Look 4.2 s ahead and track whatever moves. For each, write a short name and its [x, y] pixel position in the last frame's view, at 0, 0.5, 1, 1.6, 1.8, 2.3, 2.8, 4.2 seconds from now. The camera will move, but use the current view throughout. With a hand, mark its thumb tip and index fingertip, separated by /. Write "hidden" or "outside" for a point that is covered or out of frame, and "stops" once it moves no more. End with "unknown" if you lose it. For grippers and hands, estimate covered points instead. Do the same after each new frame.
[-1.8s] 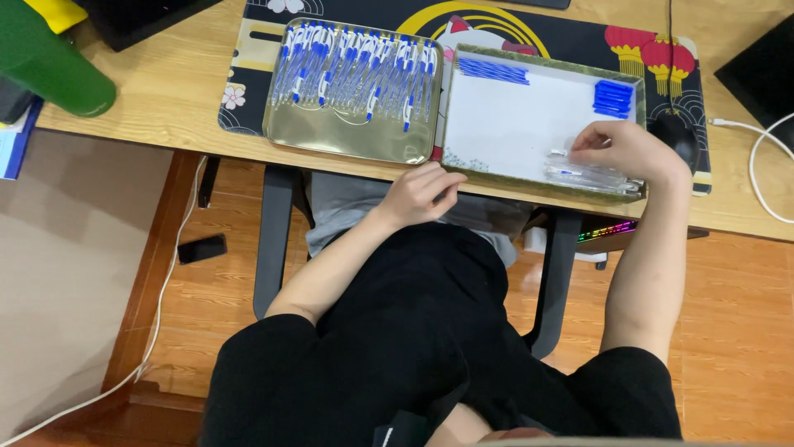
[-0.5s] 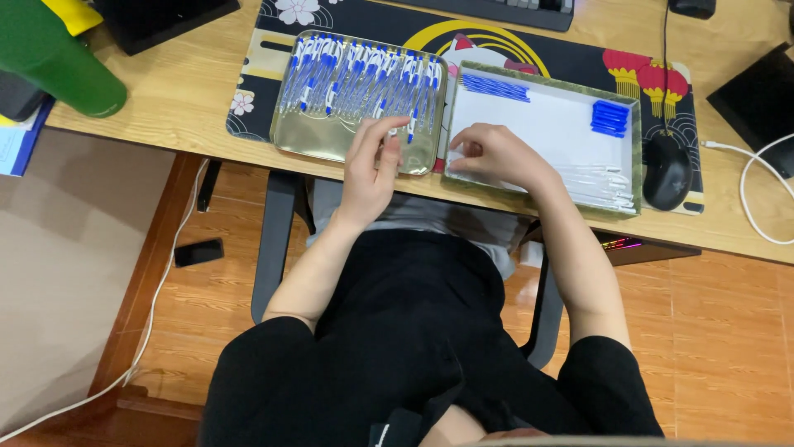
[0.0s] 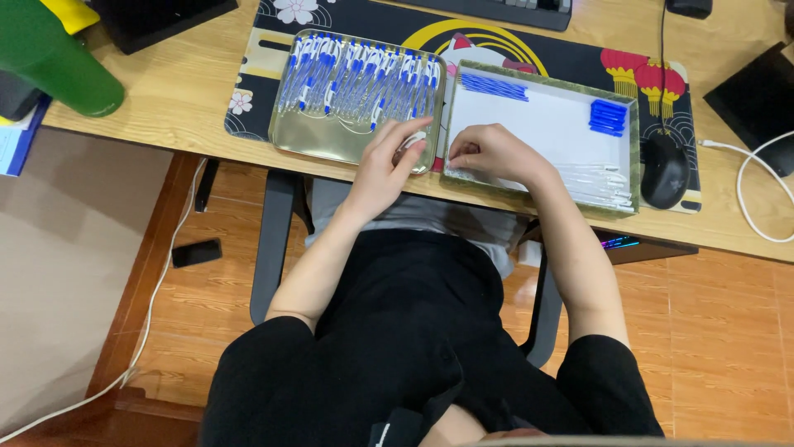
clear pen barrel with white clip: [411, 142] [410, 144] [419, 150] [421, 152] [426, 157] [458, 124] [473, 119] [450, 102]
left hand: [423, 142]/[431, 119] [427, 147]/[432, 123] [431, 154]/[441, 138] [431, 158]/[439, 143] [437, 159]/[445, 147] [463, 135]/[474, 113] [482, 125]/[489, 111] [457, 109]/[462, 97]
right hand: [447, 168]/[448, 159] [460, 158]/[460, 151] [464, 162]/[465, 154] [476, 156]/[481, 152] [467, 160]/[476, 154] [500, 115]/[495, 98] [506, 104]/[510, 94] [502, 88]/[505, 91]

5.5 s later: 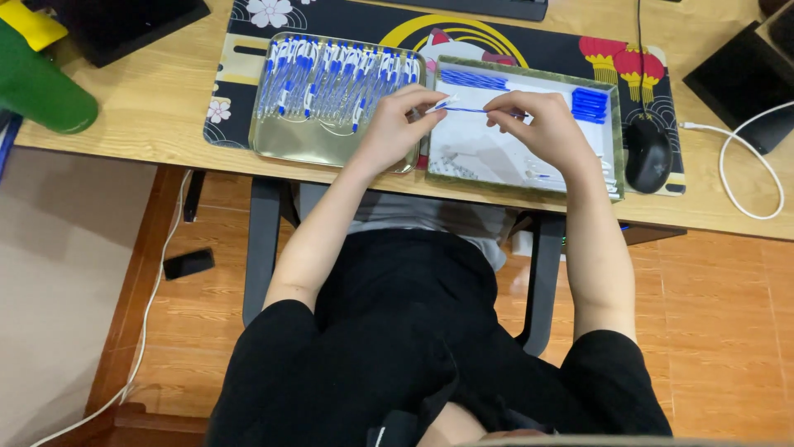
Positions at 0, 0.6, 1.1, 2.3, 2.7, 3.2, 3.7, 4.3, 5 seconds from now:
clear pen barrel with white clip: [432, 108] [431, 103] [440, 108] [428, 106] [435, 105] [438, 106] [443, 103] [447, 109] [453, 116]
thin blue ink refill: [469, 110] [484, 99] [474, 104] [422, 110] [428, 108] [429, 108] hidden hidden hidden
blue pen plunger: hidden hidden hidden hidden hidden [586, 95] [516, 92] [498, 97] [488, 112]
left hand: [445, 115]/[450, 101] [436, 110]/[440, 100] [443, 115]/[448, 106] [441, 111]/[444, 98] [445, 112]/[450, 98] [447, 112]/[452, 103] [451, 110]/[455, 101] [456, 113]/[461, 104] [463, 120]/[466, 111]
right hand: [493, 117]/[482, 111] [509, 97]/[504, 99] [498, 104]/[493, 105] [582, 116]/[590, 106] [583, 112]/[590, 105] [585, 100]/[584, 84] [528, 86]/[526, 74] [510, 94]/[510, 89] [485, 115]/[483, 111]

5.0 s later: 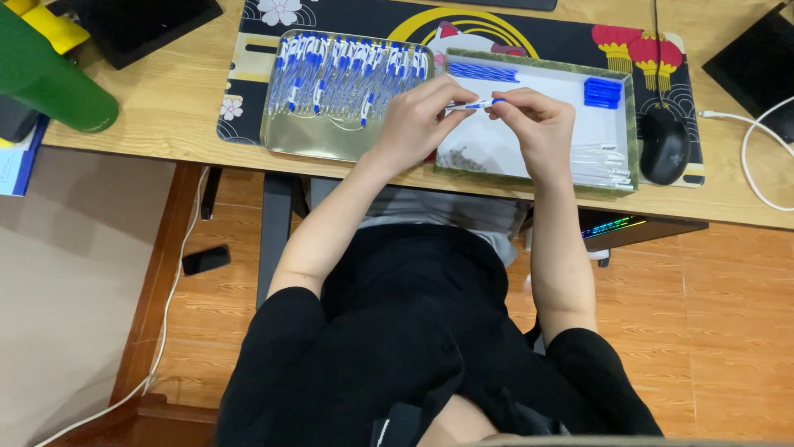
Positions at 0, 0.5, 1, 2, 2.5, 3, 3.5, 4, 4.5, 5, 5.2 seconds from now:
clear pen barrel with white clip: [462, 107] [461, 111] [463, 113] [472, 134] [464, 103] [462, 104] [462, 98] [360, 45] [358, 51] hidden hidden
blue pen plunger: [498, 102] [490, 106] [488, 108] [503, 139] [494, 95] [496, 96] [491, 88] [370, 23] hidden hidden hidden
left hand: [472, 110]/[474, 101] [468, 113]/[469, 107] [473, 114]/[471, 109] [478, 133]/[487, 129] [461, 112]/[470, 97] [460, 114]/[465, 104] [459, 107]/[465, 94] [368, 56]/[360, 40] [372, 70]/[369, 54] [387, 75]/[390, 67] [391, 79]/[392, 69]
right hand: [494, 105]/[492, 101] [488, 109]/[485, 111] [488, 116]/[485, 103] [511, 139]/[494, 133] [513, 118]/[507, 84] [503, 125]/[504, 90] [509, 124]/[512, 90] [577, 112]/[585, 86] [565, 113]/[568, 90] [571, 141]/[571, 139] [566, 149]/[566, 148]

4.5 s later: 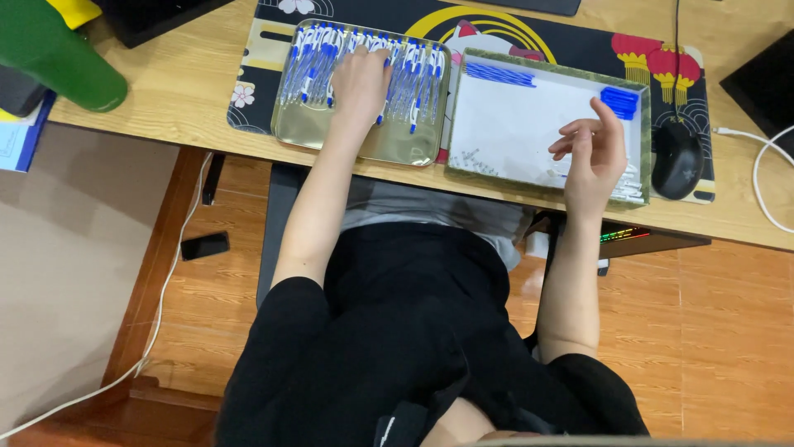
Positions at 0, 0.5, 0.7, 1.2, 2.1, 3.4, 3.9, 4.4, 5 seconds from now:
clear pen barrel with white clip: hidden hidden hidden [597, 153] [517, 130] [465, 117] [475, 121] [480, 123] [460, 101]
left hand: [389, 67]/[387, 52] [405, 75]/[408, 66] [409, 79]/[411, 69] [421, 82]/[426, 76] [505, 125]/[523, 110] [451, 125]/[458, 115] [463, 125]/[471, 118] [468, 128]/[477, 119] [451, 115]/[457, 101]
right hand: [586, 126]/[591, 102] [588, 153]/[587, 150] [582, 160]/[581, 159] [584, 158]/[579, 160] [529, 135]/[523, 123] [508, 125]/[502, 113] [507, 122]/[501, 118] [516, 118]/[510, 114] [596, 102]/[601, 92]

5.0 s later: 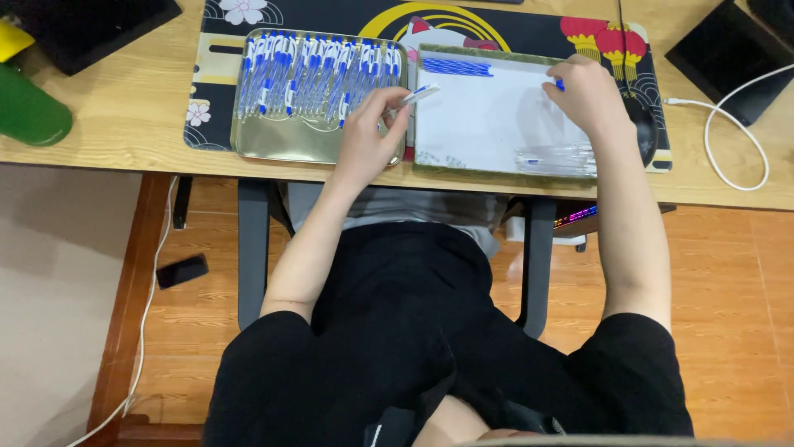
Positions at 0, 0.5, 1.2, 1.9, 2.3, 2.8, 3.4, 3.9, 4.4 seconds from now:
clear pen barrel with white clip: [412, 97] [413, 97] [407, 105] [401, 112] [425, 128] [423, 117] [430, 118] [428, 118] [417, 115]
thin blue ink refill: hidden hidden hidden [465, 89] [476, 124] [505, 85] [508, 82] [513, 83] [410, 118]
left hand: [406, 111]/[409, 97] [405, 112]/[409, 97] [402, 118]/[407, 105] [400, 119]/[403, 102] [418, 134]/[424, 126] [425, 129]/[426, 110] [426, 127]/[427, 116] [426, 126]/[427, 115] [420, 123]/[420, 111]
right hand: [547, 85]/[551, 75] [560, 90]/[563, 86] [467, 66]/[470, 67] [467, 84]/[468, 80] [467, 128]/[459, 122] [501, 87]/[486, 87] [502, 84]/[487, 81] [510, 83]/[490, 82] [502, 104]/[497, 95]

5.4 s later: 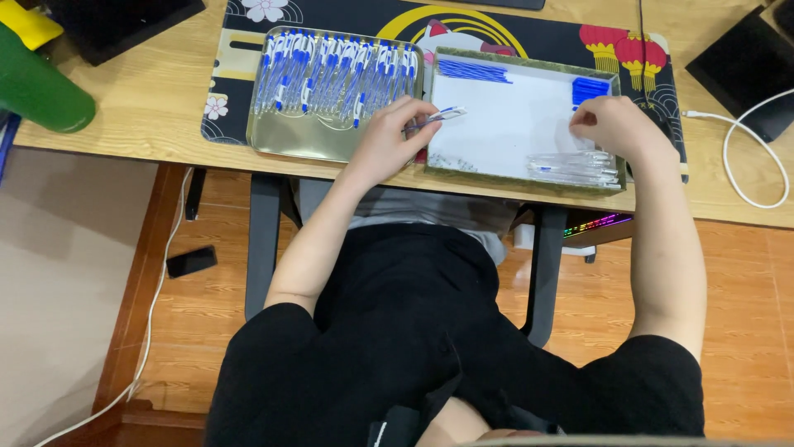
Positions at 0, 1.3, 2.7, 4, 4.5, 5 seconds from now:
clear pen barrel with white clip: [433, 118] [462, 92] [451, 119] [455, 117] [463, 139] [461, 142]
thin blue ink refill: [426, 120] [452, 97] hidden hidden hidden hidden
blue pen plunger: hidden [584, 110] [502, 107] [486, 110] [494, 143] [489, 148]
left hand: [436, 124]/[439, 120] [463, 100]/[464, 96] [453, 123]/[451, 114] [453, 122]/[451, 116] [460, 137]/[467, 132] [463, 145]/[471, 133]
right hand: [580, 126]/[574, 135] [595, 107]/[588, 110] [516, 99]/[522, 101] [516, 116]/[504, 99] [505, 136]/[473, 135] [499, 140]/[477, 140]

